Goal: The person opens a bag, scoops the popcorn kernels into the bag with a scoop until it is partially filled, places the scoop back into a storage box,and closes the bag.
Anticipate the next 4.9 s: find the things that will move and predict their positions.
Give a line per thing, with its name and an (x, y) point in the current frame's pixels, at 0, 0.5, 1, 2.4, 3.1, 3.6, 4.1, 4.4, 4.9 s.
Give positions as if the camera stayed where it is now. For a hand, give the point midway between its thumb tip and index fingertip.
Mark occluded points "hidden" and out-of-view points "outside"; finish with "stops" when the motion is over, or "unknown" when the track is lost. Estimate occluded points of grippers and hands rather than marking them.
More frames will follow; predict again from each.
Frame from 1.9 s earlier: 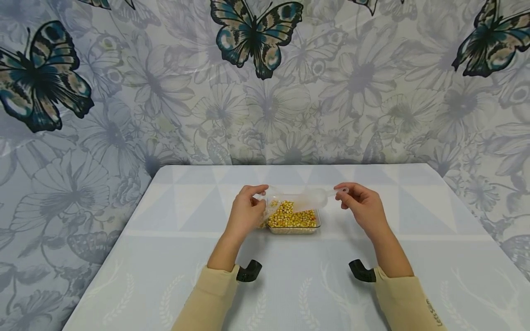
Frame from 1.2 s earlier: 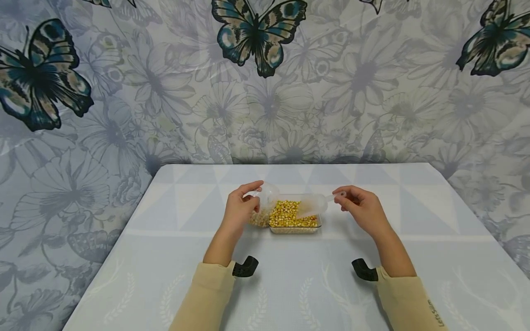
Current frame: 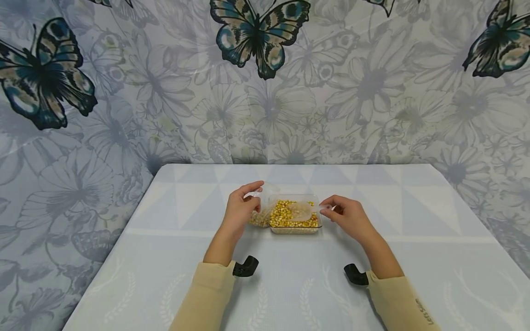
translucent plastic scoop: (305, 211) (306, 214) (305, 213) (305, 206) (312, 197) (311, 195) (307, 195) stops
left hand: (261, 191) (262, 194) (261, 195) (263, 195) (263, 196) (264, 197) (267, 198) (269, 198) (272, 200)
right hand: (321, 211) (323, 212) (325, 210) (335, 203) (343, 196) (344, 194) (339, 195) stops

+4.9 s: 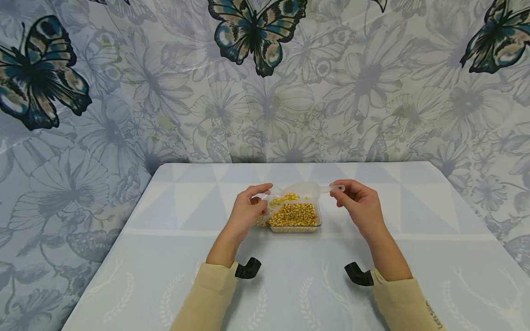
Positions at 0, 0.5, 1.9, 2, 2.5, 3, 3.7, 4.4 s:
translucent plastic scoop: (302, 192) (303, 192) (310, 191) (311, 192) (315, 195) (316, 197) (313, 202) (308, 206)
right hand: (333, 189) (334, 186) (340, 184) (340, 184) (340, 186) (339, 189) (334, 194) (327, 203)

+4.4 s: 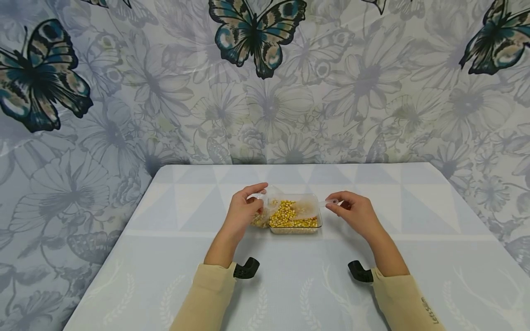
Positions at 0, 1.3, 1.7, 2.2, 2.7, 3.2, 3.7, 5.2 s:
translucent plastic scoop: (308, 207) (304, 209) (304, 209) (304, 208) (304, 208) (303, 207) (307, 203) (310, 193)
right hand: (327, 204) (324, 208) (324, 207) (326, 206) (328, 206) (331, 204) (336, 199) (341, 191)

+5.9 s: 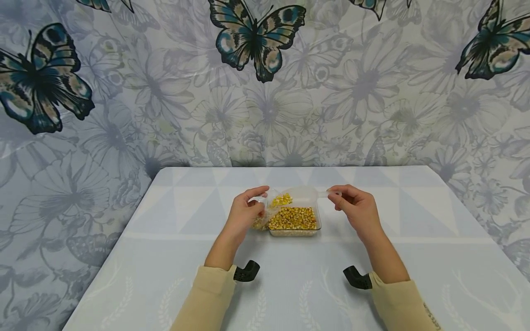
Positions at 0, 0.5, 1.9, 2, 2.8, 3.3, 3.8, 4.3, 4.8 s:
translucent plastic scoop: (300, 196) (300, 196) (295, 197) (295, 197) (299, 196) (309, 193) (312, 197) (317, 203) (317, 208)
right hand: (330, 194) (331, 192) (323, 192) (323, 192) (330, 190) (340, 187) (340, 190) (344, 194) (339, 198)

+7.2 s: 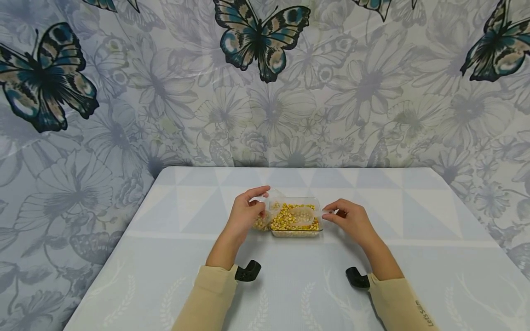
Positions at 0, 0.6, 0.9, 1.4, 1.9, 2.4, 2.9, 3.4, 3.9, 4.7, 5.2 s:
translucent plastic scoop: (306, 215) (306, 214) (306, 213) (305, 212) (306, 209) (308, 204) (314, 198) (314, 196) (305, 197) stops
right hand: (324, 216) (326, 211) (328, 210) (329, 209) (333, 205) (337, 202) (344, 197) (344, 194) (336, 196) stops

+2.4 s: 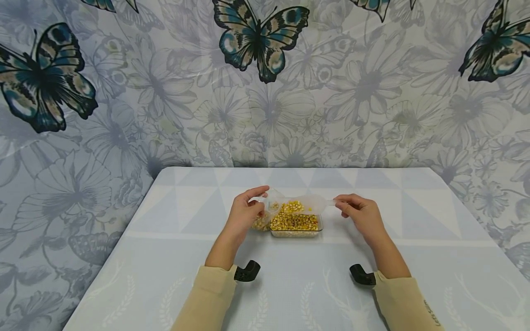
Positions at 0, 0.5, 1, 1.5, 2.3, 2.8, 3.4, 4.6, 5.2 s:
right hand: (337, 202) (343, 197) (343, 194) (335, 196) (334, 194) (335, 192) (333, 192) (337, 191) (341, 191)

